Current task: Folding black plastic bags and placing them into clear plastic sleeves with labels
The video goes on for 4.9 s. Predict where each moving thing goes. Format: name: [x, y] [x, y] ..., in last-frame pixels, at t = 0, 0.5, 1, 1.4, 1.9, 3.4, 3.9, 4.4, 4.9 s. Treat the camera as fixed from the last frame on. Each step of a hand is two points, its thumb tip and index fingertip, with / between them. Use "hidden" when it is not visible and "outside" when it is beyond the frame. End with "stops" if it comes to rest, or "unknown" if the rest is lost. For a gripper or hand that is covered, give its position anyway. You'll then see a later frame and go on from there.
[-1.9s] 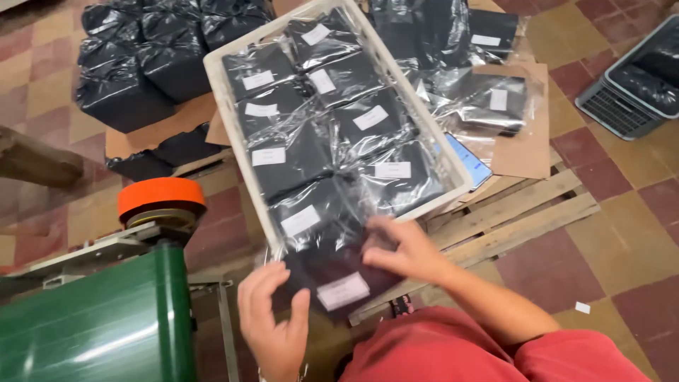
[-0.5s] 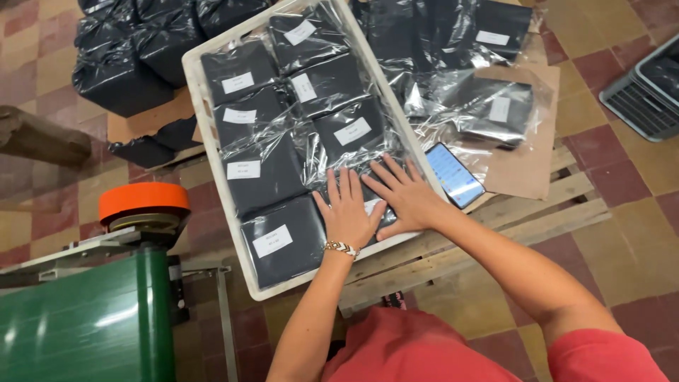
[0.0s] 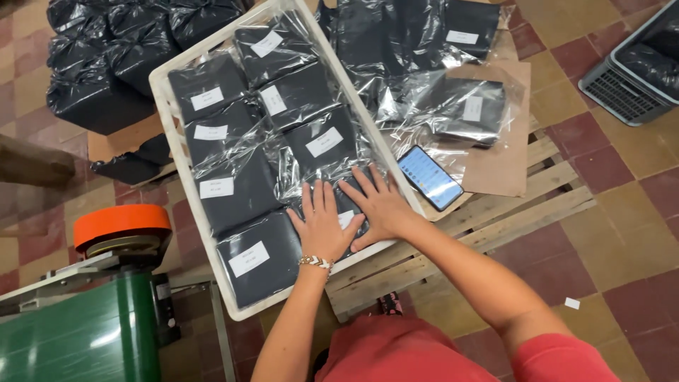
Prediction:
left hand: [363, 218]/[327, 187] [362, 227]/[329, 192] [359, 340]/[348, 317] outside outside outside outside outside outside
right hand: [355, 254]/[342, 185] [357, 250]/[344, 182] [361, 250]/[348, 182] [361, 244]/[346, 178] [305, 265]/[296, 251] outside/[92, 355] [108, 371]/[120, 346] outside outside

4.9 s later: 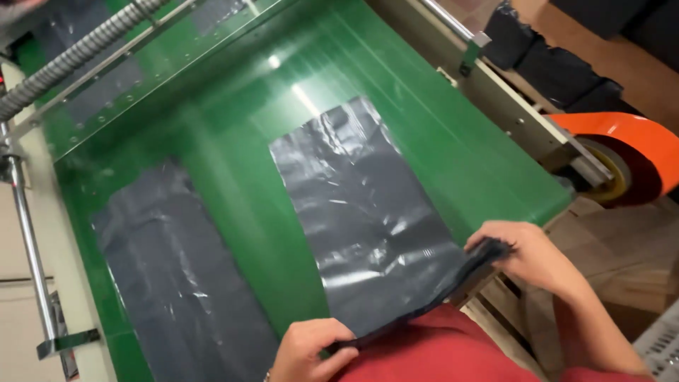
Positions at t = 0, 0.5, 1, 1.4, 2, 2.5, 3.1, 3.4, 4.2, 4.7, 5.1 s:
stack of black plastic bags: [366, 223] [354, 178] [356, 176] [357, 176] [353, 205] [364, 203] [360, 209] [374, 222] [389, 219] stops
left hand: [356, 345]/[351, 342] [278, 165]/[284, 173] [294, 177]/[286, 178] [379, 192]/[364, 170] [268, 196]/[307, 189] [326, 212]/[306, 196] [351, 258]/[328, 219] [378, 275]/[372, 276] [349, 248]/[328, 233] outside/[250, 366] [260, 372]/[253, 363]
right hand: [484, 262]/[467, 246] [361, 112]/[363, 112] [364, 119]/[373, 97] [360, 127]/[366, 112] [397, 184]/[389, 181] [390, 222]/[386, 193] [379, 192]/[383, 158] [372, 282]/[357, 265] [421, 233]/[424, 227] [277, 335]/[269, 320] [281, 345]/[246, 335]

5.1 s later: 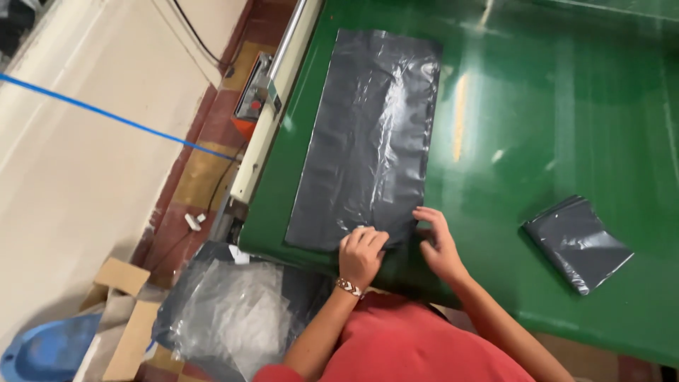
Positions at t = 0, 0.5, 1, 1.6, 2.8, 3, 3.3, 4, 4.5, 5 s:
stack of black plastic bags: [366, 143] [384, 173] [403, 166] [401, 157] [400, 168] [403, 172] [402, 169] [399, 186] [399, 189] [406, 192]
left hand: [383, 247]/[389, 236] [333, 283]/[345, 259] [333, 119]/[338, 124] [352, 121]/[347, 124] [439, 180]/[430, 154] [431, 164]/[424, 149] [388, 134]/[400, 136] [360, 156]/[353, 140] [400, 190]/[382, 153] [379, 229]/[375, 228]
right hand: [424, 245]/[414, 213] [422, 267]/[416, 259] [464, 164]/[465, 156] [454, 111]/[456, 116] [435, 127]/[445, 95] [431, 130]/[439, 110] [439, 119]/[441, 100] [435, 193]/[439, 169] [409, 176]/[427, 144] [381, 236]/[378, 213]

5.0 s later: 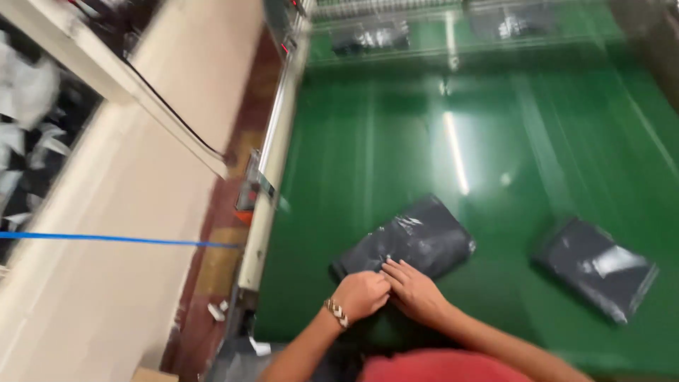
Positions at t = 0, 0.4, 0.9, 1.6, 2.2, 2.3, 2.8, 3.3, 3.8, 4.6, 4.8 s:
stack of black plastic bags: [596, 267] [596, 267] [596, 267] [596, 267] [596, 279] [595, 275] [584, 276] [580, 285] [485, 280] [505, 271] [503, 275]
stack of black plastic bags: [408, 246] [425, 262] [433, 264] [428, 314] [598, 272] [597, 268] [586, 269] [578, 280] [486, 272] [506, 264] [504, 268]
left hand: [387, 293]/[383, 293] [386, 250]/[395, 267] [413, 246]/[392, 241] [407, 287]/[391, 277] [572, 258]/[547, 256] [572, 253]/[547, 253] [588, 245]/[548, 236] [580, 285]/[551, 260] outside outside outside
right hand: [392, 299]/[383, 276] [446, 287]/[443, 295] [475, 268]/[478, 264] [431, 297]/[440, 286] [616, 255]/[620, 242] [615, 250]/[616, 238] [612, 247]/[605, 238] [586, 274]/[578, 246] [481, 268]/[486, 261] [491, 260]/[494, 253] [488, 263]/[490, 256]

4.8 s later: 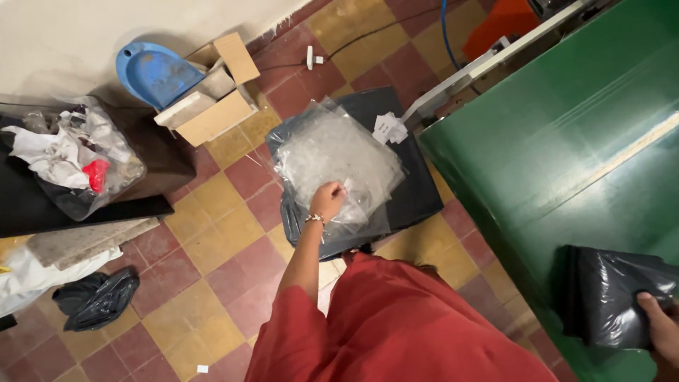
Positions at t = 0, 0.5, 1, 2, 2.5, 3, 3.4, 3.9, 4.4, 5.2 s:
stack of black plastic bags: [613, 298] [619, 295] [615, 294] [631, 305] [642, 314] [642, 314] [642, 314] [630, 305] [612, 298] [623, 333]
stack of black plastic bags: [622, 297] [627, 294] [624, 291] [634, 301] [641, 308] [641, 308] [641, 308] [627, 300] [608, 293] [619, 331]
clear plastic sleeve: [337, 166] [331, 166] [334, 161] [317, 177] [501, 226] outside outside [649, 180] [605, 185] [610, 172]
left hand: [342, 190]/[344, 192] [329, 187]/[329, 186] [350, 182]/[350, 179] [317, 167]/[327, 158] [517, 218]/[522, 213] outside outside [662, 231]/[656, 231] [641, 287]/[628, 246] [573, 187]/[570, 177]

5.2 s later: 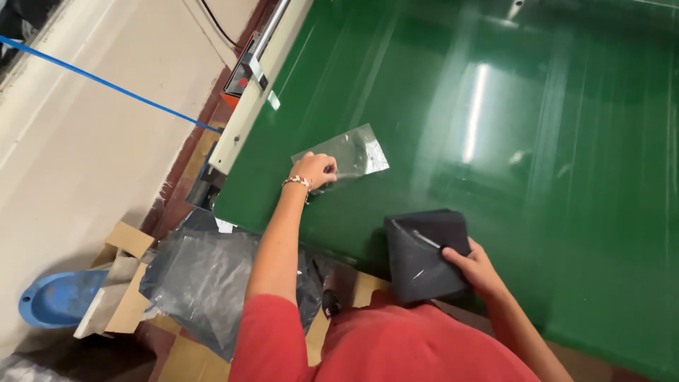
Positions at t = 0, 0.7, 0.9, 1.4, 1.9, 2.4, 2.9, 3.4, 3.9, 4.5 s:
stack of black plastic bags: [426, 257] [486, 268] [482, 272] [472, 272] [472, 265] [472, 245] [461, 223] [471, 235] [442, 232] [405, 223]
stack of black plastic bags: [428, 256] [488, 268] [484, 272] [473, 274] [473, 267] [471, 246] [461, 224] [472, 236] [441, 233] [404, 223]
clear plastic sleeve: [342, 158] [405, 185] [408, 192] [402, 170] [409, 187] [413, 190] [399, 166] [389, 170] [398, 158] [400, 153]
left hand: [338, 181]/[332, 175] [409, 233]/[400, 216] [406, 219]/[398, 206] [399, 177]/[397, 174] [408, 203]/[405, 193] [407, 193]/[404, 192] [362, 145]/[364, 141] [407, 213]/[398, 199] [411, 197]/[404, 189] [409, 186]/[409, 184]
right hand: [441, 251]/[446, 248] [505, 267]/[509, 269] [500, 272]/[505, 273] [491, 271]/[495, 271] [491, 262]/[495, 263] [487, 241]/[491, 241] [475, 221]/[479, 220] [492, 228]/[492, 232] [456, 228]/[456, 226] [416, 221]/[426, 210]

